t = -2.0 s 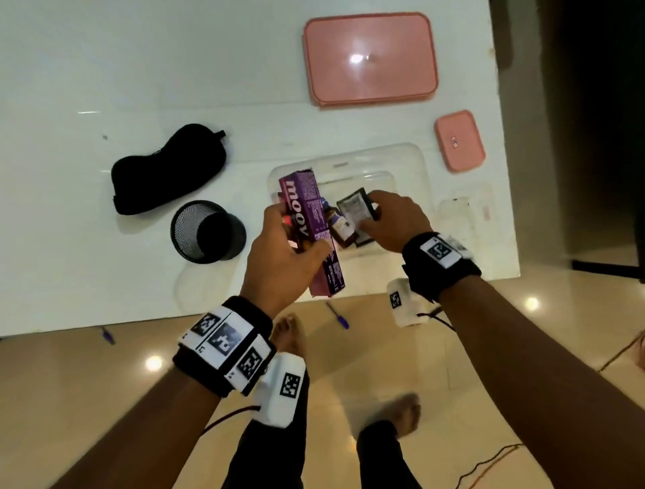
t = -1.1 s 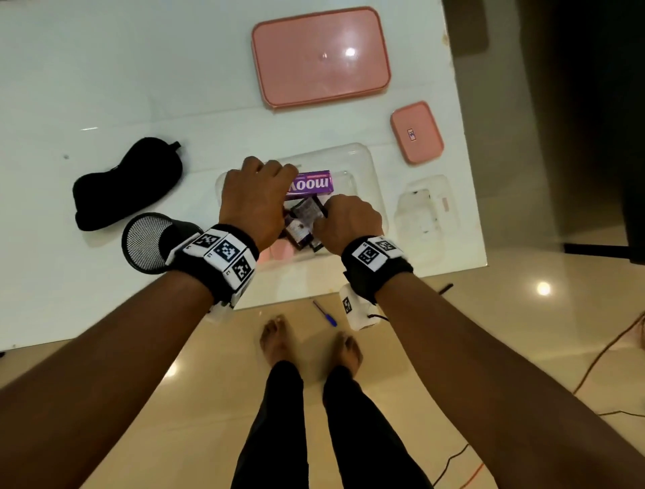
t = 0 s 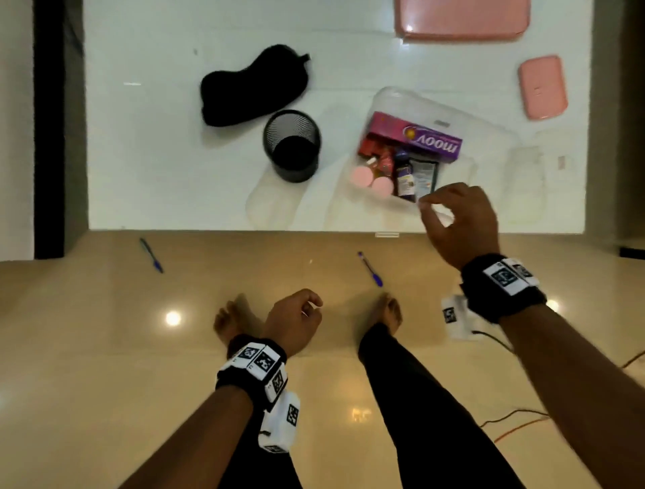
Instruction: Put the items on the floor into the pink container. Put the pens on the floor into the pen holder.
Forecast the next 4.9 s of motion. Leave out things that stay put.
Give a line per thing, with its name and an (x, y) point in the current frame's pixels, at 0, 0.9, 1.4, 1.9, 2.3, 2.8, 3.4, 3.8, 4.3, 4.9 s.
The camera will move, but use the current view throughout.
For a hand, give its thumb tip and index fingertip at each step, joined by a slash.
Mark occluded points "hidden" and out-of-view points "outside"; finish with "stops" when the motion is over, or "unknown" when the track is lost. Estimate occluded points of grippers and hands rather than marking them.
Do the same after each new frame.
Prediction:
light blue pen: (151, 255) (151, 255) (151, 255) (147, 215) (144, 181) (119, 190) (42, 117) (119, 115) (257, 98) (290, 139)
orange pen: hidden (118, 178) (118, 178) (118, 178) (118, 178) (96, 192) outside (105, 120) (255, 98) (307, 138)
left hand: (319, 311)/(323, 307) (63, 321)/(66, 321) (67, 237)/(75, 235) (97, 226)/(100, 223) (113, 223)/(116, 221) (91, 217)/(87, 189) outside/(1, 107) (102, 91)/(121, 57) (223, 108)/(245, 74) (274, 148)/(293, 104)
right hand: (425, 204)/(423, 203) (118, 319)/(120, 319) (107, 247)/(111, 247) (138, 244)/(141, 235) (128, 184)/(140, 182) (108, 195)/(109, 202) (11, 83)/(8, 77) (102, 57)/(101, 82) (255, 64)/(252, 70) (320, 122)/(332, 122)

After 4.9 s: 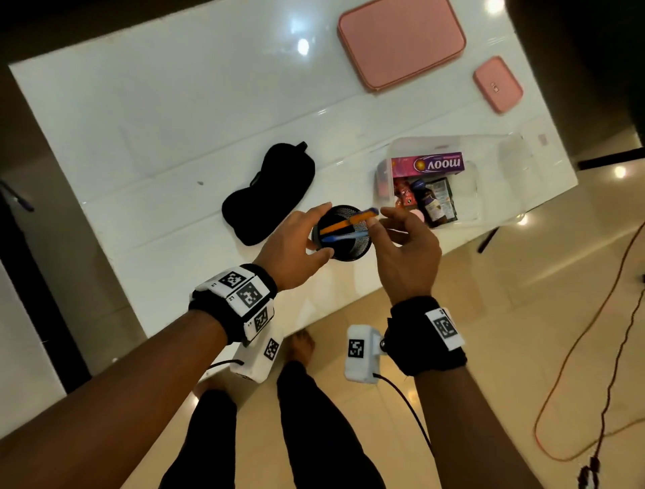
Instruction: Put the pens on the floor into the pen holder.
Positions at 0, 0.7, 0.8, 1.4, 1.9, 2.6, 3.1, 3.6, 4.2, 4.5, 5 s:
clear pen with blue cap: (17, 197) (17, 197) (17, 197) (17, 197) (17, 197) (17, 197) (33, 193) (73, 202) (37, 213) outside (18, 273)
left hand: (331, 249)/(326, 203) (237, 293)/(239, 274) (199, 314)/(203, 300) outside outside (42, 203)/(32, 199) (33, 209)/(29, 208) (63, 207)/(53, 199) (14, 206)/(25, 198) outside outside
right hand: (375, 218)/(381, 211) (252, 294)/(247, 295) (204, 317)/(201, 318) outside outside (60, 183)/(61, 186) (69, 185)/(75, 189) (80, 185)/(84, 190) (38, 173)/(43, 180) outside outside

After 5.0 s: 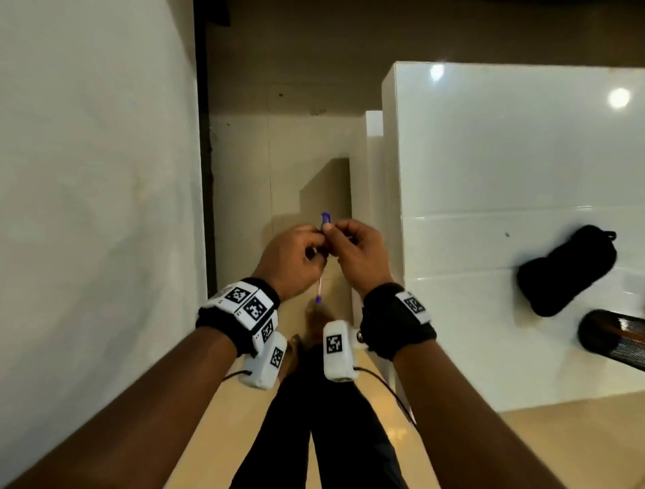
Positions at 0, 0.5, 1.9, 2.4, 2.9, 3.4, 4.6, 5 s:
clear pen with blue cap: (322, 257) (490, 301) outside stops
clear pen with blue cap: hidden hidden hidden (528, 356) (528, 356) (528, 351) outside outside
black pen: hidden hidden (619, 349) (619, 349) (619, 349) (609, 352) outside outside
left hand: (325, 255)/(334, 255) (455, 316)/(477, 319) outside (631, 454)/(632, 451) (586, 397)/(578, 387) (522, 369)/(525, 363) outside outside
right hand: (326, 227)/(321, 236) (530, 289)/(532, 293) outside (631, 456)/(635, 458) (637, 397)/(629, 393) (600, 350)/(600, 349) outside outside

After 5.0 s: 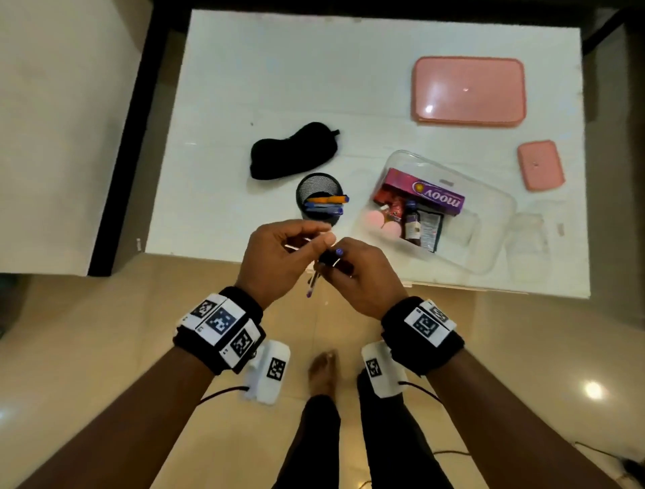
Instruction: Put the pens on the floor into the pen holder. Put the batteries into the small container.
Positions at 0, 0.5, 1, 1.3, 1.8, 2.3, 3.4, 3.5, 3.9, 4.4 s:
clear pen with blue cap: (321, 270) (337, 174) (329, 185) stops
black pen: (329, 261) (342, 178) (336, 187) stops
white battery: (139, 244) (139, 244) (139, 244) (139, 244) (139, 244) (139, 244) (143, 241) (144, 240) (119, 215) (124, 124)
left hand: (329, 236)/(330, 225) (316, 210)/(298, 185) (310, 213)/(302, 186) (309, 212)/(304, 186) (263, 239)/(261, 229) (103, 315)/(108, 308) (150, 247)/(139, 241) (146, 247)/(139, 240) (121, 219)/(122, 212) (127, 130)/(132, 121)
right hand: (318, 264)/(323, 265) (337, 168)/(343, 177) (353, 187)/(354, 173) (345, 191)/(343, 167) (315, 259)/(310, 258) (118, 292)/(108, 288) (177, 245)/(174, 241) (177, 246)/(176, 243) (136, 212)/(135, 209) (150, 175)/(145, 168)

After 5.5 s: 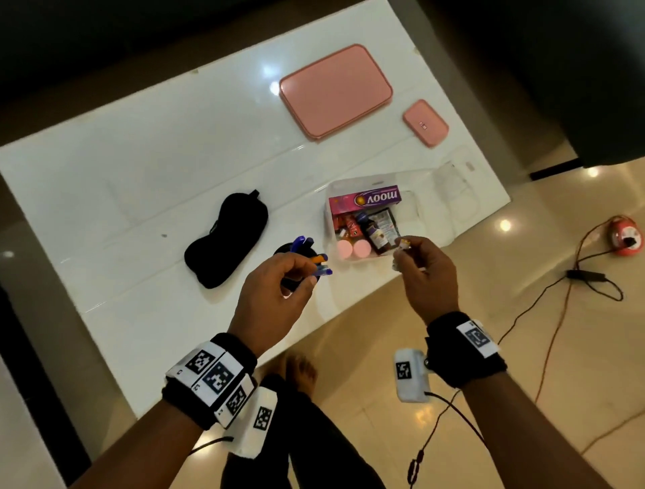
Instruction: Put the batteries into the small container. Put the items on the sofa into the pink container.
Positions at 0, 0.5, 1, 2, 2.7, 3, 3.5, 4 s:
white battery: (401, 247) (475, 183) (464, 190) hidden hidden hidden hidden hidden
left hand: (312, 280)/(314, 272) (416, 226)/(406, 195) (450, 247)/(441, 197) (482, 151)/(479, 151) (570, 21)/(570, 18) outside outside outside
right hand: (399, 254)/(396, 247) (473, 188)/(471, 182) (474, 191)/(466, 189) (495, 152)/(486, 129) outside outside outside outside

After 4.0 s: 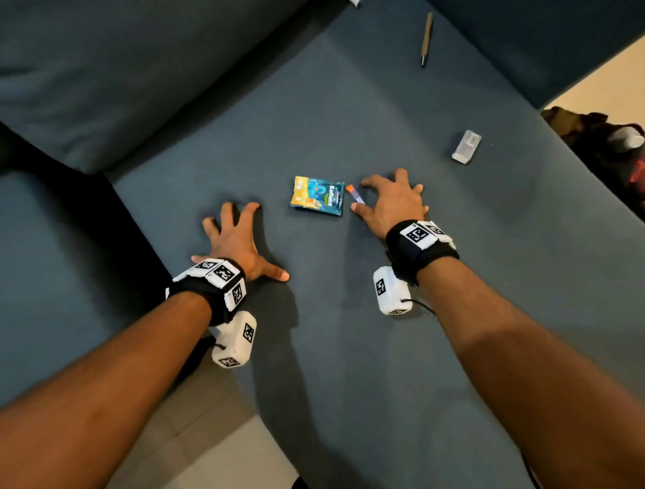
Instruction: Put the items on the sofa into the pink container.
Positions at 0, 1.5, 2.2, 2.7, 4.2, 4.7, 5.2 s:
small tube with orange cap: (357, 197) hidden (320, 120) hidden hidden hidden hidden
tan wooden pen: (426, 39) (421, 28) (339, 145) (316, 126) (259, 330) outside outside
small white and blue eraser box: (466, 147) (466, 147) (466, 147) (458, 141) (346, 327) outside outside
blue and yellow packet: (317, 196) (317, 196) (317, 196) (317, 196) (325, 292) outside outside
left hand: (290, 282)/(261, 208) (286, 104)/(300, 107) (323, 160)/(345, 131) (308, 139)/(311, 143) (259, 339)/(265, 339) outside outside
right hand: (352, 206)/(361, 187) (414, 53)/(424, 52) (346, 169)/(345, 158) (437, 142)/(458, 129) (333, 302)/(338, 291) outside outside

